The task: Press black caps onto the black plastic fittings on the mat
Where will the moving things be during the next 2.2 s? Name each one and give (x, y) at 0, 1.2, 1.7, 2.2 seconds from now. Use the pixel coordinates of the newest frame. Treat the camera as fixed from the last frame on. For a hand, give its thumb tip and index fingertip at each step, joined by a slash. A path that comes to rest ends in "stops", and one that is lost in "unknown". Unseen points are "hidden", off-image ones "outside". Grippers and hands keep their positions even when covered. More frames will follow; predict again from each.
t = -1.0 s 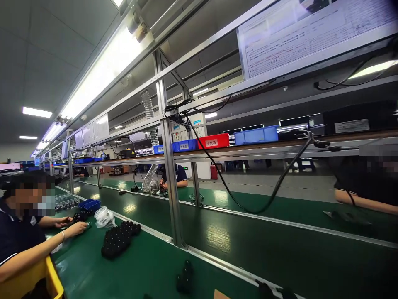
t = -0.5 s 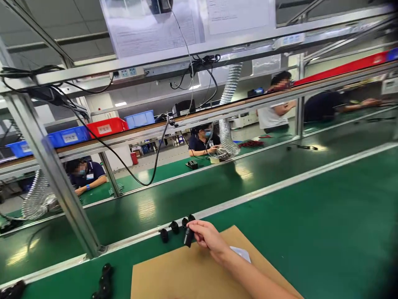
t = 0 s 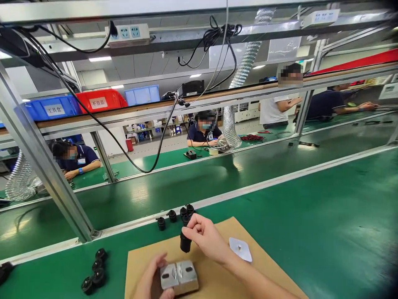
black plastic fitting: (185, 241) (179, 268) (178, 267) (177, 266)
left hand: (169, 288)/(164, 254) (170, 280)/(166, 254) stops
right hand: (181, 228)/(191, 232) (177, 261)/(179, 253) (188, 274)/(172, 262) (243, 269)/(224, 242)

